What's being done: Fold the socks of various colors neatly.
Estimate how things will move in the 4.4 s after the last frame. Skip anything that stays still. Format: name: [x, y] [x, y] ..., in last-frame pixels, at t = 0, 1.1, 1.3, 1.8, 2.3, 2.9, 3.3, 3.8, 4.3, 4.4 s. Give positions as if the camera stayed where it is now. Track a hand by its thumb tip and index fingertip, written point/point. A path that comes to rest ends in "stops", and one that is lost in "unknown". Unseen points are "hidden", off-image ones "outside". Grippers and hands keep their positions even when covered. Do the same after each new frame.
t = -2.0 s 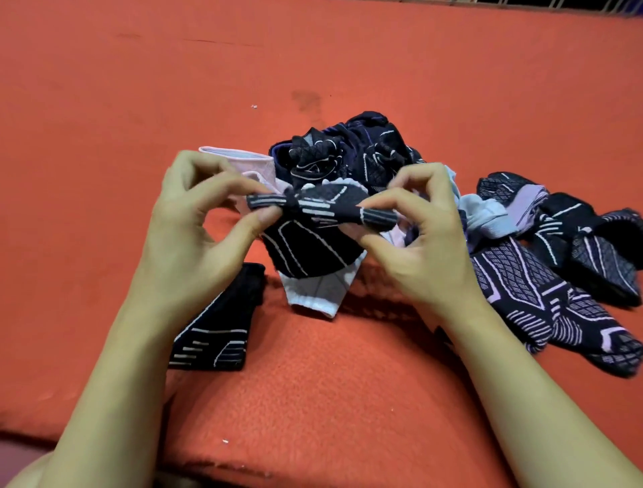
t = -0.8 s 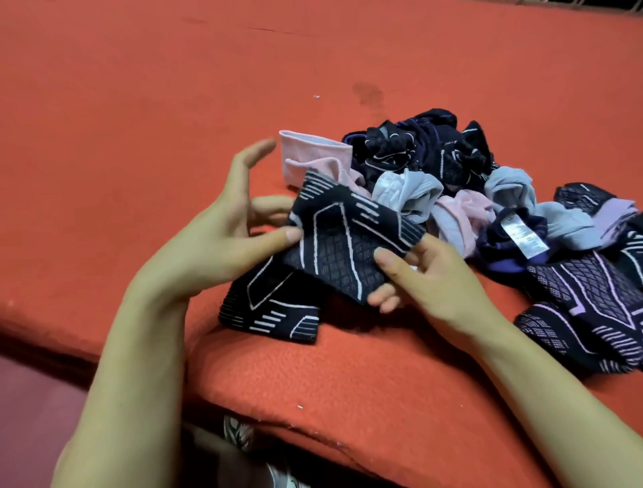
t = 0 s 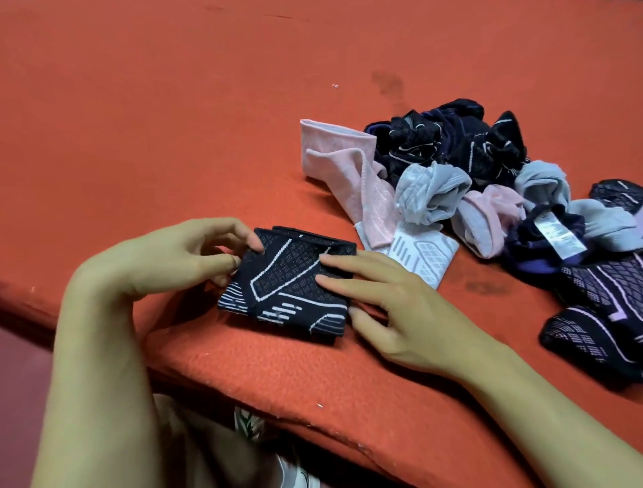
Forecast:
black sock with white pattern: [291, 282] [303, 261] [301, 264] [299, 272] [315, 284] stops
pink sock with pale blue pattern: [347, 179] [347, 179] [347, 179] [347, 179] [350, 166] [361, 199] [320, 180] [339, 180] [401, 216] [401, 215]
left hand: [237, 260]/[261, 262] [266, 214]/[267, 208] [263, 221]/[266, 215] [291, 225]/[291, 205] [335, 202]/[342, 198] [300, 150]/[350, 185] [296, 181]/[306, 169] [309, 207]/[326, 175] [383, 215]/[412, 198] [383, 206]/[413, 196]
right hand: [350, 304]/[321, 276] [371, 268]/[351, 235] [369, 271]/[345, 245] [389, 253]/[374, 227] [363, 226]/[363, 200] [387, 236]/[379, 194] [394, 214]/[379, 188] [408, 202]/[407, 186] [411, 187]/[410, 196] [417, 181]/[414, 189]

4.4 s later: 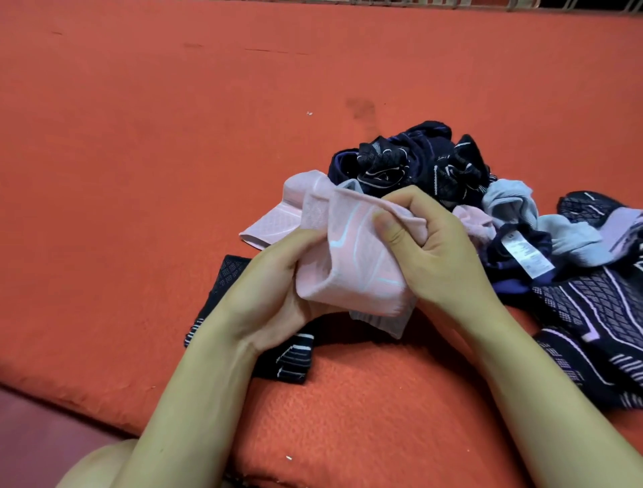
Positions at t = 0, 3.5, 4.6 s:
pink sock with pale blue pattern: [352, 254] [357, 387] [371, 390]
light blue patterned sock: [386, 323] [367, 265] [424, 217]
left hand: [339, 242]/[370, 229] [371, 351]/[392, 349] [369, 301]/[388, 295]
right hand: [373, 213]/[372, 221] [367, 287]/[355, 288] [463, 170]/[445, 178]

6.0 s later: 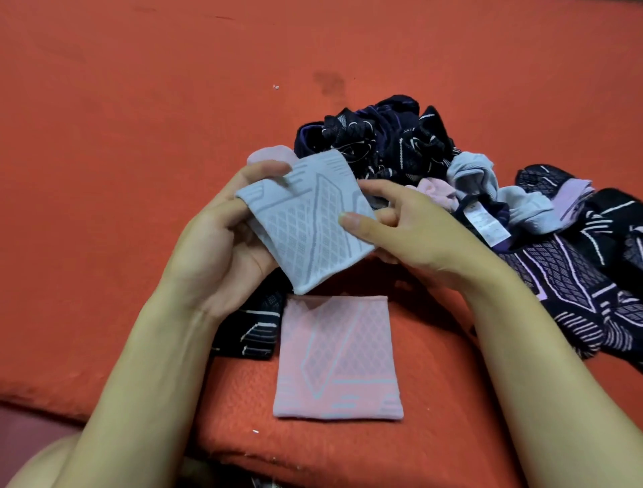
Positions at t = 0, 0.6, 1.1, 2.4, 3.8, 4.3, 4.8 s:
light blue patterned sock: [309, 219] [326, 224] [346, 193] [462, 381] [469, 373] stops
light blue patterned sock: hidden hidden hidden [313, 190] [407, 230] [415, 259] [456, 223]
left hand: [276, 202]/[284, 176] [290, 200]/[301, 184] [312, 214]/[313, 177] [332, 241]/[341, 225] [383, 234]/[391, 212] [401, 258]/[407, 242] [390, 227]/[402, 228]
right hand: [343, 217]/[343, 192] [367, 188]/[354, 196] [378, 176]/[358, 190] [418, 321]/[422, 319] [428, 231]/[423, 195] [425, 237]/[408, 246] [471, 195]/[475, 188]

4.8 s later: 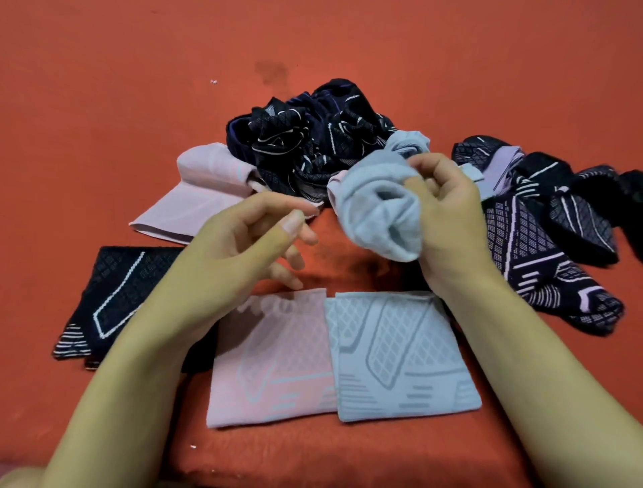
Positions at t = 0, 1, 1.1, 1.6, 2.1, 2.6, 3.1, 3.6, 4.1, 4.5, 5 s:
light blue patterned sock: [380, 205] [321, 210] [321, 205] [328, 203] [330, 215] [336, 206] [338, 202] [336, 205] [346, 203] [339, 217] [338, 183]
left hand: [303, 218]/[319, 217] [268, 198]/[281, 181] [268, 207]/[279, 179] [262, 198]/[268, 180] [237, 176]/[264, 198] [228, 172]/[268, 196] [242, 187]/[254, 177] [223, 168]/[266, 188] [265, 192]/[273, 180] [242, 184]/[263, 190] [252, 186]/[266, 159]
right hand: [394, 175]/[395, 167] [369, 166]/[377, 219] [383, 153]/[386, 203] [424, 149]/[382, 183] [431, 132]/[403, 192] [460, 135]/[427, 175] [458, 143]/[425, 170] [433, 148]/[408, 158] [434, 149]/[416, 153] [436, 147]/[409, 178] [447, 137]/[394, 149]

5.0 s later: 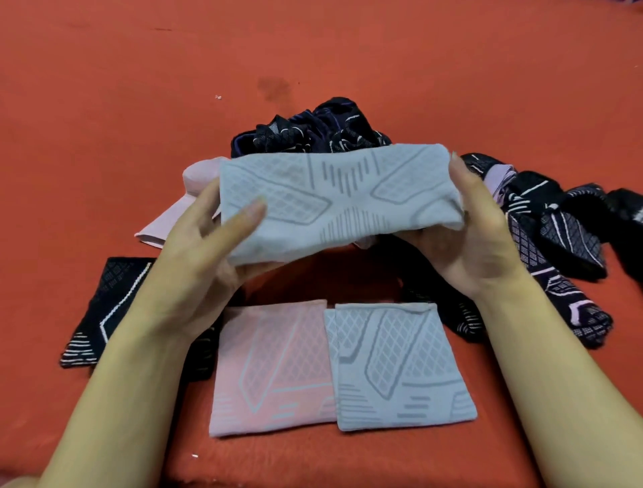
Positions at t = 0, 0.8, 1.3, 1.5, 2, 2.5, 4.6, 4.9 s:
light blue patterned sock: [340, 199] [339, 222] [337, 280] [347, 304] [315, 254] [315, 254] [405, 371] [407, 370]
left hand: [259, 202]/[272, 176] [267, 206]/[276, 199] [276, 214]/[294, 211] [311, 255]/[336, 269] [299, 216]/[297, 202] [289, 213]/[290, 205] [331, 337]/[359, 330] [330, 338]/[346, 326]
right hand: [442, 158]/[393, 167] [414, 170]/[414, 196] [409, 183]/[419, 171] [397, 192]/[396, 177] [375, 211]/[362, 167] [357, 212]/[357, 208] [390, 331]/[371, 305] [371, 358]/[388, 323]

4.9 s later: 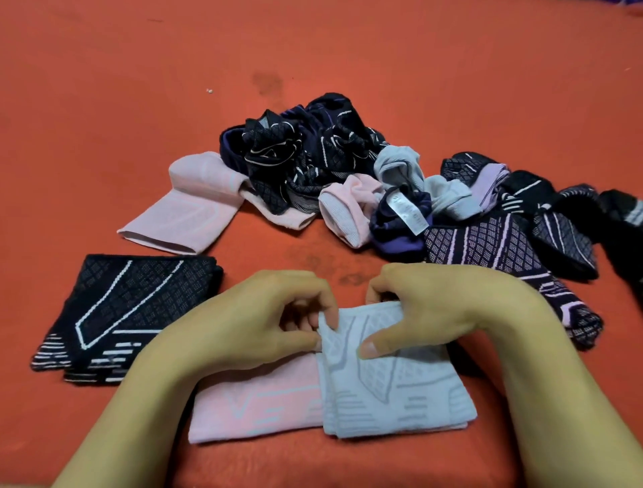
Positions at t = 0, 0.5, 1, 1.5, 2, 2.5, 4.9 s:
light blue patterned sock: [400, 433] [417, 428] [407, 422] stops
light blue patterned sock: [396, 372] [409, 363] [400, 362] stops
pale pink textured sock: [282, 213] [282, 213] [282, 213] [282, 213] [276, 208] [339, 237] [278, 256]
left hand: [318, 339]/[334, 327] [309, 299]/[322, 304] [295, 278]/[304, 263] [274, 263]/[288, 256] [284, 254]/[281, 221] [280, 258]/[255, 170] [225, 231]/[240, 231]
right hand: [360, 360]/[377, 324] [378, 335]/[391, 324] [337, 257]/[327, 247] [286, 267]/[273, 245] [316, 197]/[293, 222] [388, 163]/[395, 199] [327, 213]/[301, 206]

